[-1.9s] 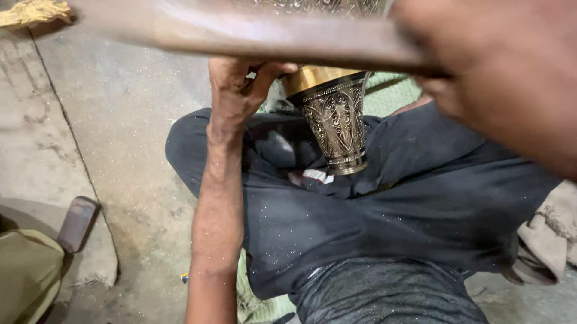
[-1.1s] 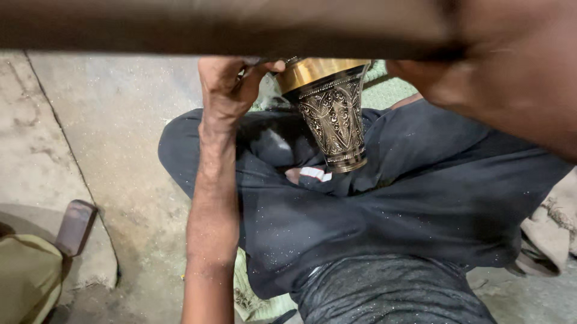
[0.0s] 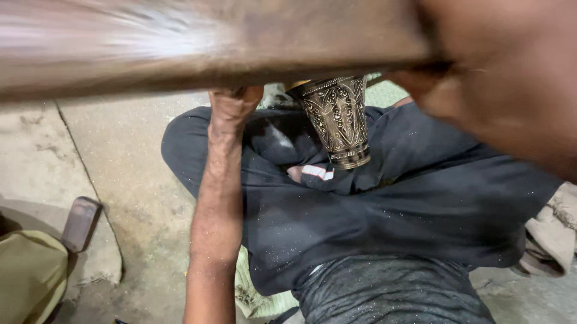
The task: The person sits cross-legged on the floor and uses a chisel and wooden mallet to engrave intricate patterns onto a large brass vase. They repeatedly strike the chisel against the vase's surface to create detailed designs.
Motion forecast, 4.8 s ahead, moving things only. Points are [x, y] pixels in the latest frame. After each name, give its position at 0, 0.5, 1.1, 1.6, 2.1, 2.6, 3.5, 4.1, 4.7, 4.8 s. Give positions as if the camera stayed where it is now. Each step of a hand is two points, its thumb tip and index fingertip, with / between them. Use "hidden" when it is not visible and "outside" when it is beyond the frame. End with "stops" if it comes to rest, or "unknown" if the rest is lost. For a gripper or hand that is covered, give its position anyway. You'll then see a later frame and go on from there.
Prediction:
large engraved brass vase: [335, 115] [335, 115] outside outside outside outside outside outside outside outside
dark metal chisel: [196, 81] [149, 83] [158, 74] [170, 60] [131, 24] outside outside [138, 14] [91, 22] [68, 30]
flat wooden mallet stick: [225, 47] [362, 221] [395, 212] stops
left hand: [266, 61]/[267, 57] [164, 71]/[149, 63] [160, 55]/[162, 67] [167, 41]/[173, 50] [112, 11]/[146, 7] outside outside [125, 15]/outside [84, 2]/[107, 0] [80, 23]/[80, 28]
right hand: [398, 75]/[394, 43] [411, 246]/[405, 215] [313, 181]/[346, 116] [311, 172]/[338, 95] [391, 54]/[372, 36] outside outside outside outside outside

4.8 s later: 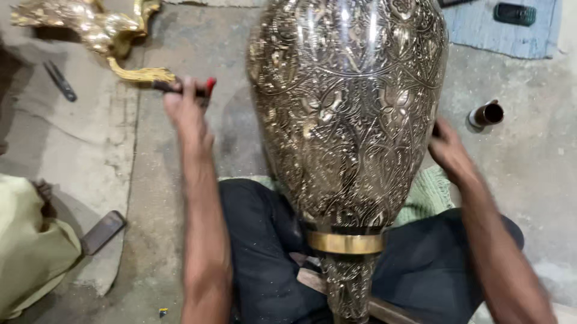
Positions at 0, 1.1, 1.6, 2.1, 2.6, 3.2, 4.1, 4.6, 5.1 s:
large engraved brass vase: [348, 108] [349, 140] stops
dark metal chisel: [179, 88] [156, 276] [238, 219] [245, 207] [248, 204] [268, 195] [403, 195] [416, 204] [418, 229]
flat wooden mallet stick: [374, 306] outside outside [411, 318] [389, 307] [404, 310] [401, 298] [384, 303] [490, 303]
left hand: [190, 85]/[188, 89] [166, 269]/[164, 267] [248, 240]/[247, 206] [256, 228]/[246, 191] [260, 223]/[249, 187] [279, 218]/[270, 180] [397, 218]/[406, 172] [407, 222]/[427, 187] [403, 235]/[435, 218]
right hand: [413, 131]/[414, 112] outside/[385, 322] outside outside/[413, 320] outside/[399, 319] outside/[411, 318] outside/[421, 314] outside/[406, 316] outside/[454, 314]

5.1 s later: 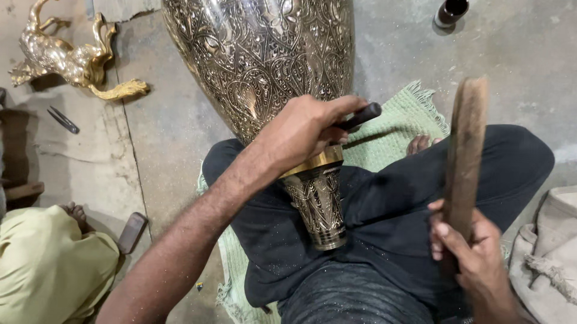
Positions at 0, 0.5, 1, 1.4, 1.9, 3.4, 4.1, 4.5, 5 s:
dark metal chisel: [353, 120] [357, 124] [359, 121] [359, 124] [357, 121] [353, 122] [349, 119] [346, 118] [342, 120]
flat wooden mallet stick: [463, 176] [446, 141] [458, 114] [465, 118] [432, 121] [497, 107] [413, 116] [460, 134] [415, 106]
left hand: [343, 131]/[363, 102] [346, 136]/[364, 109] [345, 132]/[364, 108] [344, 136]/[363, 111] [341, 135]/[358, 107] [338, 140]/[351, 110] [339, 147]/[347, 107] [338, 147]/[346, 108] [331, 139]/[342, 107]
right hand: [443, 226]/[438, 202] [432, 199]/[436, 184] [434, 181]/[438, 164] [434, 174]/[442, 164] [431, 175]/[438, 166] [441, 164]/[450, 154] [438, 157]/[451, 153] [435, 153]/[448, 148] [438, 150]/[446, 147]

